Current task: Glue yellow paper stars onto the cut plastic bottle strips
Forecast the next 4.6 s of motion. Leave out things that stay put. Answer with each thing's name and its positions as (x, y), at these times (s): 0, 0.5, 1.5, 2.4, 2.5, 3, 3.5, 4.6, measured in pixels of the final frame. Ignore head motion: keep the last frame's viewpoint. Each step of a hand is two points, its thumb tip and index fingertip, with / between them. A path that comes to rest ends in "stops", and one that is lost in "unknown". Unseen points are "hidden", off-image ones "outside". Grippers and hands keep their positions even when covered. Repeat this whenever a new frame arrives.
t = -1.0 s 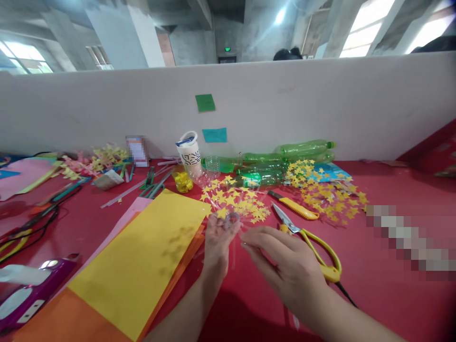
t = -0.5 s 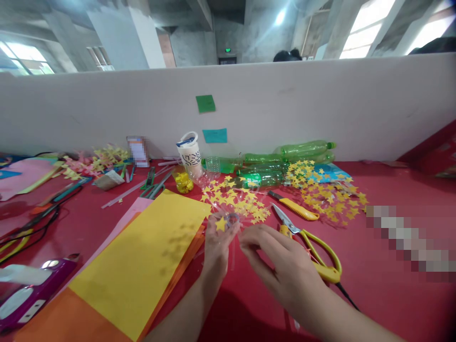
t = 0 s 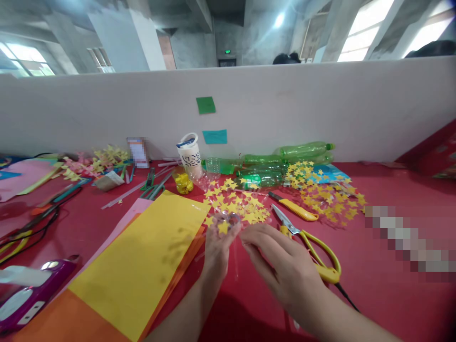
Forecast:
clear cut plastic bottle flower with yellow paper stars: (232, 209) (231, 208) (229, 204) (244, 198) (243, 198) (239, 197) (231, 198) (231, 206)
right hand: (251, 248)/(238, 243) (254, 248)/(237, 237) (256, 240)/(255, 250) (263, 225)/(259, 234) (262, 228)/(259, 239) (263, 227)/(251, 218) (288, 229)/(282, 228) (249, 238)/(240, 232)

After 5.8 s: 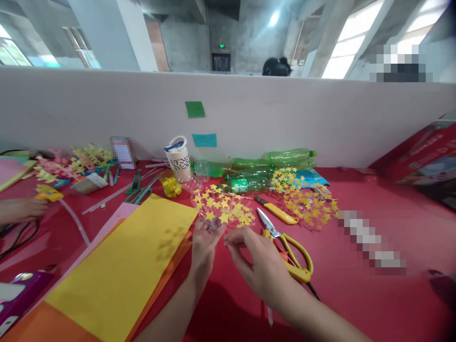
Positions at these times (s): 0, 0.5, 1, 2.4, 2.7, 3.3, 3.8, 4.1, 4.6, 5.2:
right hand: (233, 248)/(227, 247) (252, 243)/(242, 229) (235, 240)/(230, 243) (239, 236)/(231, 228) (235, 239)/(231, 246) (237, 239)/(229, 229) (252, 237)/(248, 236) (238, 240)/(230, 226) (232, 243)/(226, 244) (236, 241)/(228, 229)

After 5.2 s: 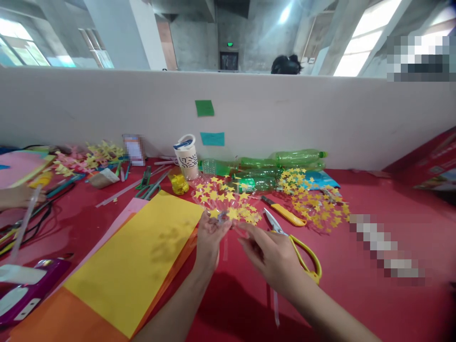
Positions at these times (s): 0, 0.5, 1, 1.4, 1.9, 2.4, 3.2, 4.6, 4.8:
right hand: (245, 241)/(237, 228) (260, 253)/(251, 252) (240, 252)/(227, 249) (241, 249)/(232, 241) (243, 251)/(230, 251) (244, 251)/(232, 246) (242, 251)/(233, 238) (241, 245)/(234, 246) (240, 246)/(240, 261)

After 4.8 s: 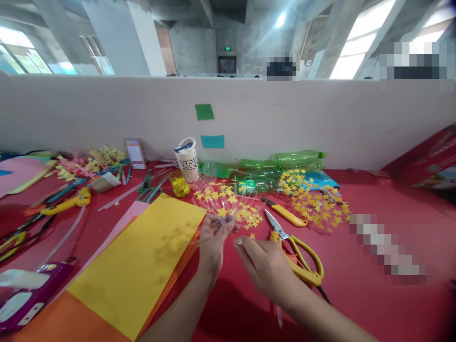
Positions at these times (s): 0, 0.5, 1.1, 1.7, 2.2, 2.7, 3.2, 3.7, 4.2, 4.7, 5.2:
left hand: (231, 222)/(222, 222) (231, 223)/(221, 219) (226, 219)/(215, 216) (226, 219)/(215, 216) (232, 224)/(221, 221) (232, 223)/(222, 220) (237, 227)/(227, 223) (231, 219)/(216, 218) stops
right hand: (242, 247)/(242, 261) (244, 245)/(235, 232) (246, 260)/(233, 258) (243, 248)/(230, 250) (245, 248)/(235, 239) (246, 251)/(236, 253) (250, 245)/(241, 243) (246, 248)/(236, 232) (244, 247)/(236, 232) (242, 245)/(236, 247) (246, 249)/(237, 235)

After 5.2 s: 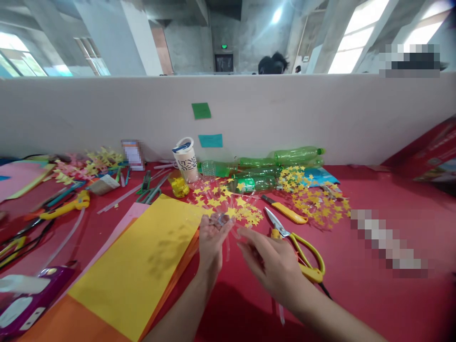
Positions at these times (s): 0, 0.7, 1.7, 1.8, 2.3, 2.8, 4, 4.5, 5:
right hand: (245, 248)/(237, 234) (249, 247)/(239, 240) (248, 250)/(237, 243) (245, 248)/(239, 241) (249, 249)/(238, 243) (247, 251)/(236, 239) (252, 253)/(234, 245) (261, 257)/(251, 246) (244, 250)/(232, 247)

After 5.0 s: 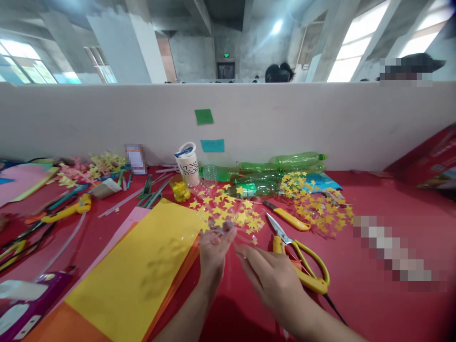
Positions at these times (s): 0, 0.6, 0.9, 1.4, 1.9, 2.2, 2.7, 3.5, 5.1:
right hand: (246, 258)/(234, 254) (250, 256)/(242, 245) (252, 263)/(242, 248) (253, 262)/(242, 259) (242, 279)/(237, 283) (249, 264)/(237, 264) (253, 257)/(236, 254) (254, 253)/(239, 254) (260, 257)/(250, 240)

